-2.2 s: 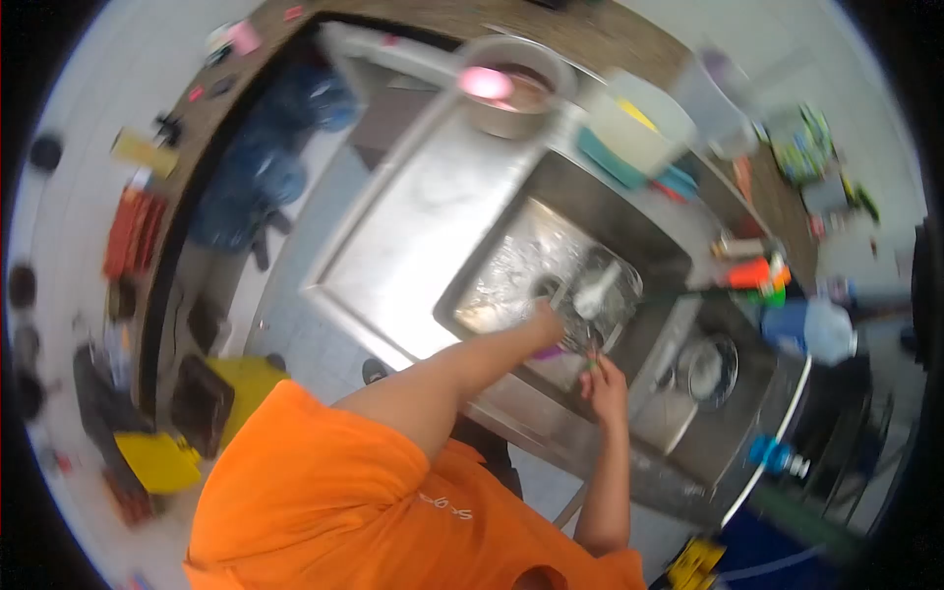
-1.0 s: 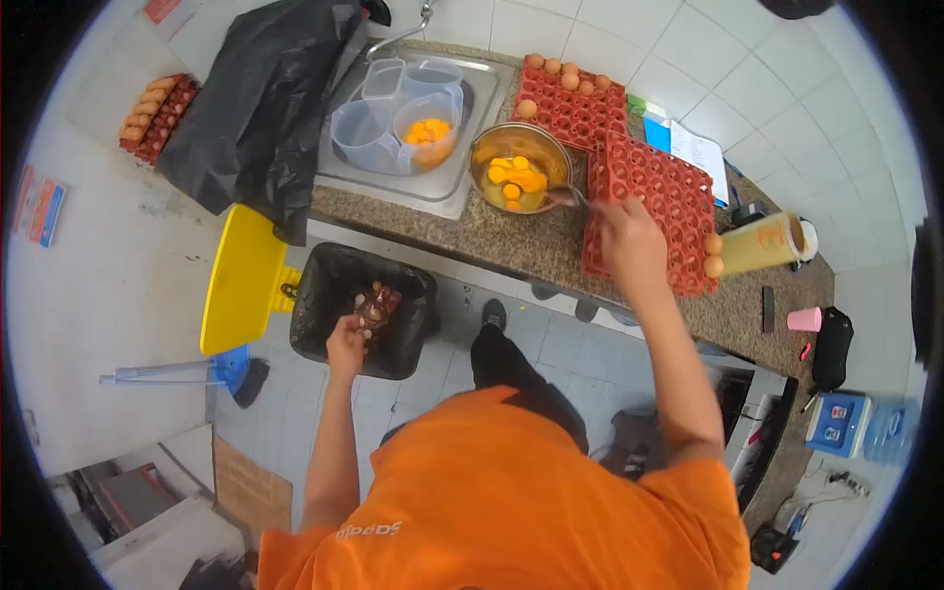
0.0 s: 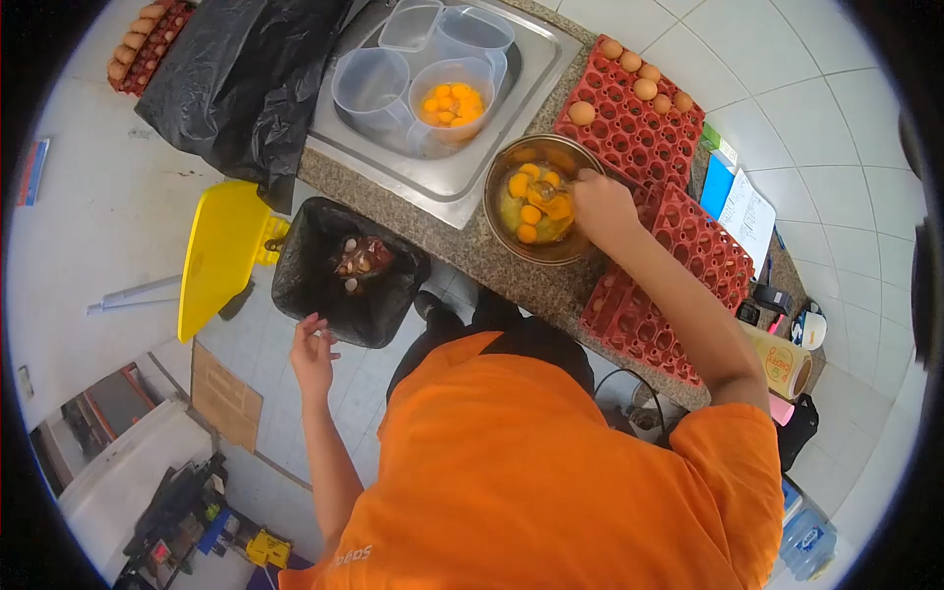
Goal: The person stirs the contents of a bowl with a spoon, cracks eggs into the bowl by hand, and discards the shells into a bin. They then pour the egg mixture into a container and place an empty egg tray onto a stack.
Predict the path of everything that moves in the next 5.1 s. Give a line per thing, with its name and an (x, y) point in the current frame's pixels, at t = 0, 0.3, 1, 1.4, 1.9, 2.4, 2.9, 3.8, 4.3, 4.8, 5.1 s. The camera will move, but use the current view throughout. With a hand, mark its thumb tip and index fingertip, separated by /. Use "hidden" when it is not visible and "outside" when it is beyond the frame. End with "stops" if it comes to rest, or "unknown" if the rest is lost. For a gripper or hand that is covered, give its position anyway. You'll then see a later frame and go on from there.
metal spoon: (550, 190) (541, 204) (524, 218) (528, 228) (503, 239) (365, 257) (562, 204) (554, 183) (576, 183) (564, 196) (546, 201)
left hand: (326, 330)/(317, 313) (332, 328)/(324, 310) (332, 324)/(323, 306) (331, 324)/(323, 305) (322, 329)/(312, 311) (308, 350)/(300, 337) (329, 334)/(322, 318) (332, 338)/(323, 322) (327, 338)/(319, 321) (334, 329)/(326, 314) (336, 336)/(328, 321)
right hand: (582, 197)/(583, 199) (568, 203)/(570, 205) (553, 227)/(556, 221) (559, 241)/(561, 236) (535, 249)/(535, 240) (414, 272)/(410, 265) (582, 209)/(584, 210) (588, 185)/(583, 177) (613, 201)/(613, 197) (588, 205)/(589, 203) (565, 181)/(567, 180)

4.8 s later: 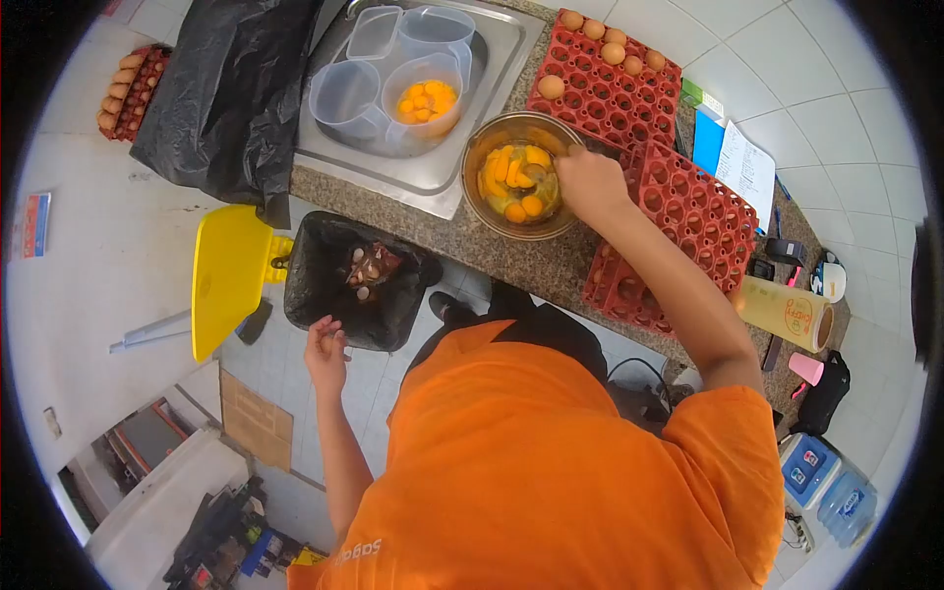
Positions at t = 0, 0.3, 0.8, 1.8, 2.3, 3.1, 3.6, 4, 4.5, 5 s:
metal spoon: (544, 168) (527, 176) (559, 156) (543, 180) (537, 182) (526, 187) (567, 167) (604, 190) (599, 109) (612, 117)
brown egg: hidden hidden hidden hidden hidden hidden hidden hidden (323, 337) (404, 280)
right hand: (571, 173)/(571, 171) (543, 152)/(545, 151) (611, 180)/(608, 168) (563, 192)/(566, 191) (560, 187)/(564, 189) (564, 190)/(561, 183) (617, 191)/(612, 179) (642, 204)/(644, 203) (637, 107)/(643, 102) (733, 282)/(745, 284)

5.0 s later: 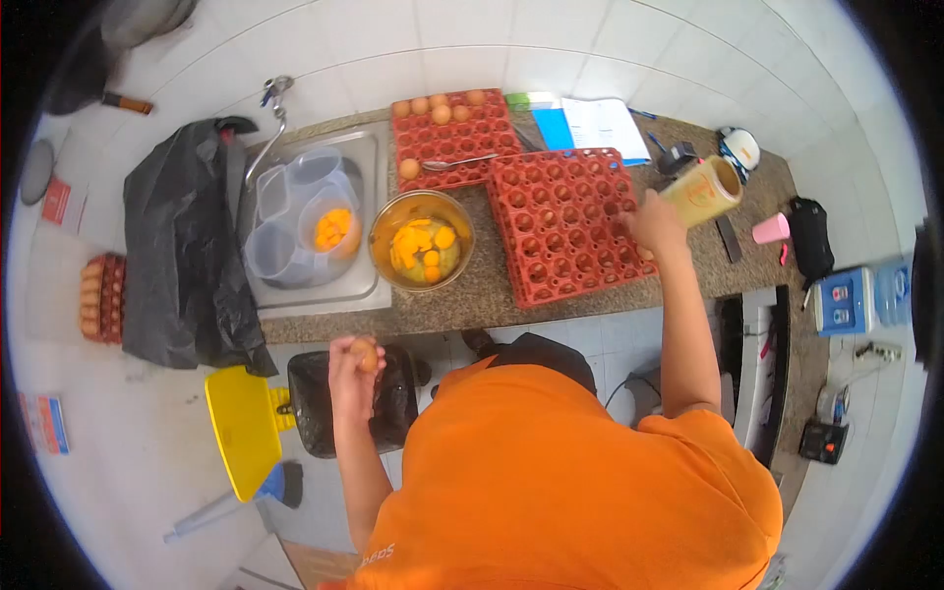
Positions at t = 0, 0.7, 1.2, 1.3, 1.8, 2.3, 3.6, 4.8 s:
brown egg: (636, 224) (433, 240) (426, 222) (426, 226) (426, 225) (425, 206) hidden hidden
brown egg: (646, 251) (646, 251) (646, 251) (646, 251) (646, 251) (646, 251) (460, 267) (433, 207)
brown egg: (364, 354) (418, 255) (406, 236) (407, 235) (406, 232) (397, 210) hidden hidden
left hand: (356, 346)/(354, 339) (391, 230)/(422, 223) (414, 242)/(410, 215) (417, 245)/(417, 218) (409, 237)/(412, 203) (396, 222)/(411, 183) (430, 260)/(444, 253) (409, 222)/(420, 189)
right hand: (625, 210)/(637, 205) (437, 253)/(434, 229) (427, 231)/(427, 207) (431, 222)/(430, 207) (424, 229)/(419, 210) (426, 212)/(419, 190) (450, 282)/(444, 250) (430, 208)/(433, 196)

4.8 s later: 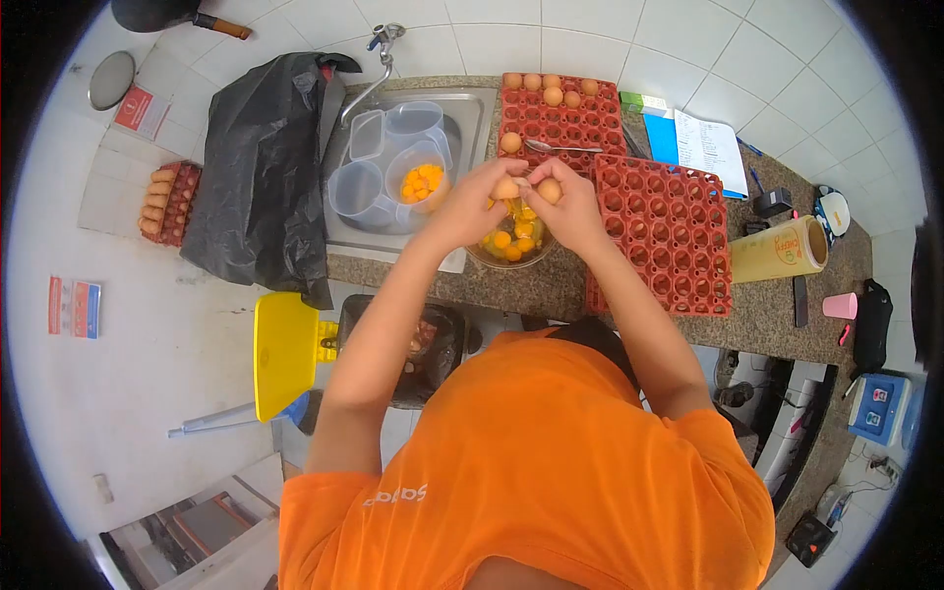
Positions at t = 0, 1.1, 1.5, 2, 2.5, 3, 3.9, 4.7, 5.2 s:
brown egg: hidden (420, 247) (420, 240) (494, 202) (507, 201) (499, 206) (508, 201) (501, 210) (507, 194)
left hand: (502, 198)/(521, 168) (385, 330)/(376, 322) (393, 259)/(381, 233) (488, 206)/(488, 191) (505, 203)/(503, 196) (495, 209)/(498, 197) (499, 202)/(504, 191) (504, 206)/(506, 202) (496, 207)/(504, 177)
right hand: (526, 189)/(532, 178) (411, 258)/(419, 236) (426, 223)/(425, 228) (494, 222)/(491, 199) (503, 215)/(508, 197) (500, 219)/(502, 200) (503, 206)/(507, 193) (508, 203)/(506, 198) (521, 210)/(512, 186)

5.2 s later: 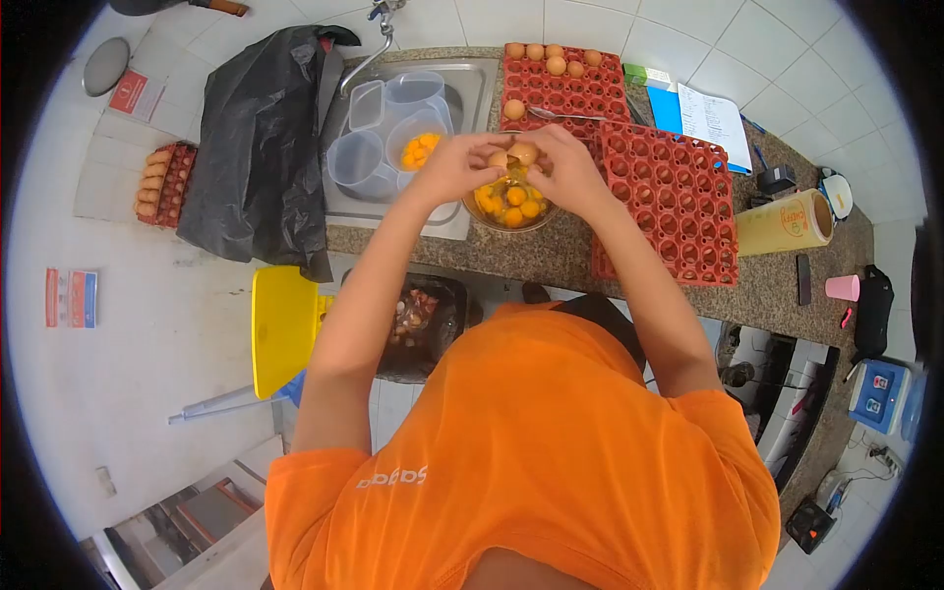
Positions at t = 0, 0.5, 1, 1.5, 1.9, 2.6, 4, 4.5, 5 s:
steel mixing bowl: (512, 184) (512, 181) (471, 159) (411, 112) (401, 101) (516, 193) stops
red plastic egg tray: (667, 202) (667, 202) (667, 202) (667, 202) (667, 202) (667, 202) (641, 217) (748, 491) (628, 572)
brown egg: (513, 155) (351, 285) hidden hidden hidden hidden hidden hidden hidden
left hand: (502, 168)/(510, 138) (350, 292)/(348, 275) (396, 357)/(385, 355) (397, 406)/(390, 404) (395, 392)/(389, 389) (455, 287)/(453, 275) (525, 315)/(517, 276) (654, 314)/(640, 283) (636, 275)/(616, 251)
right hand: (528, 171)/(519, 146) (538, 198)/(573, 193) (502, 178)/(501, 158) (440, 119)/(450, 77) (441, 128)/(431, 85) (546, 249)/(545, 254) (727, 313)/(741, 272) (713, 529)/(719, 526) outside

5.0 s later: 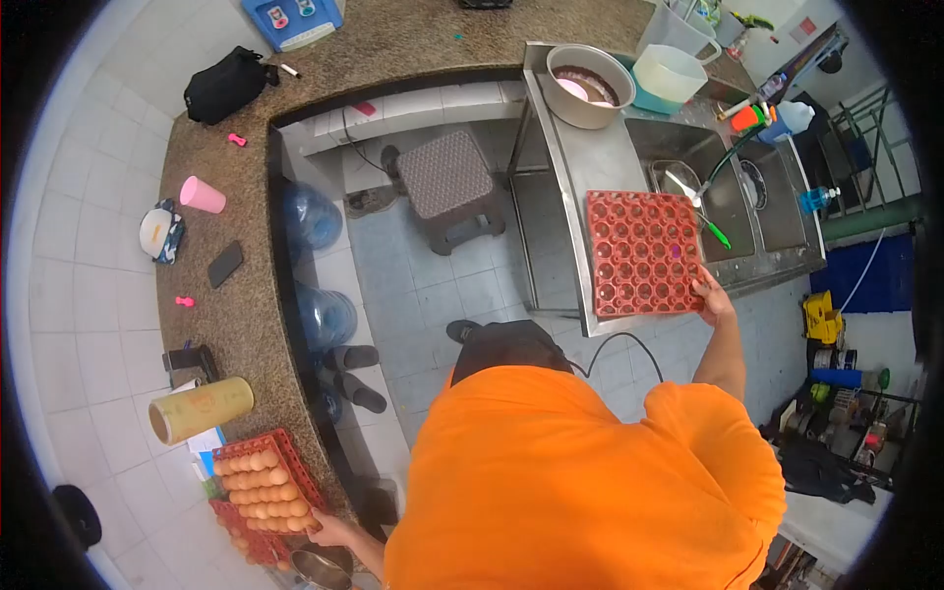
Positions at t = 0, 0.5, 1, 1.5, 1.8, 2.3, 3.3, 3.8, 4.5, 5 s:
metal spoon: (267, 544) (267, 544) (267, 544) (267, 544) (267, 544) (267, 544) (270, 547) (279, 571) (338, 562) (339, 568)
brown egg: (311, 522) (311, 522) (308, 544) (321, 565) (324, 573) (328, 585) outside outside (375, 579) hidden
brown egg: (288, 493) (288, 493) (298, 504) (298, 508) (313, 571) (321, 562) hidden hidden hidden hidden
left hand: (311, 509)/(308, 525) (318, 520)/(296, 533) (304, 545)/(296, 551) (308, 583)/(304, 569) outside/(299, 580) (323, 587)/(309, 585) outside outside/(439, 589) (360, 584)/(357, 586) outside
right hand: (693, 280)/(694, 263) (652, 178)/(664, 156) (300, 525)/(283, 534) (287, 536)/(275, 542) (300, 585)/outside (307, 585)/(308, 581) (261, 547)/(261, 546) (275, 572)/(274, 572) (324, 567)/(325, 561) (323, 570)/(328, 568)

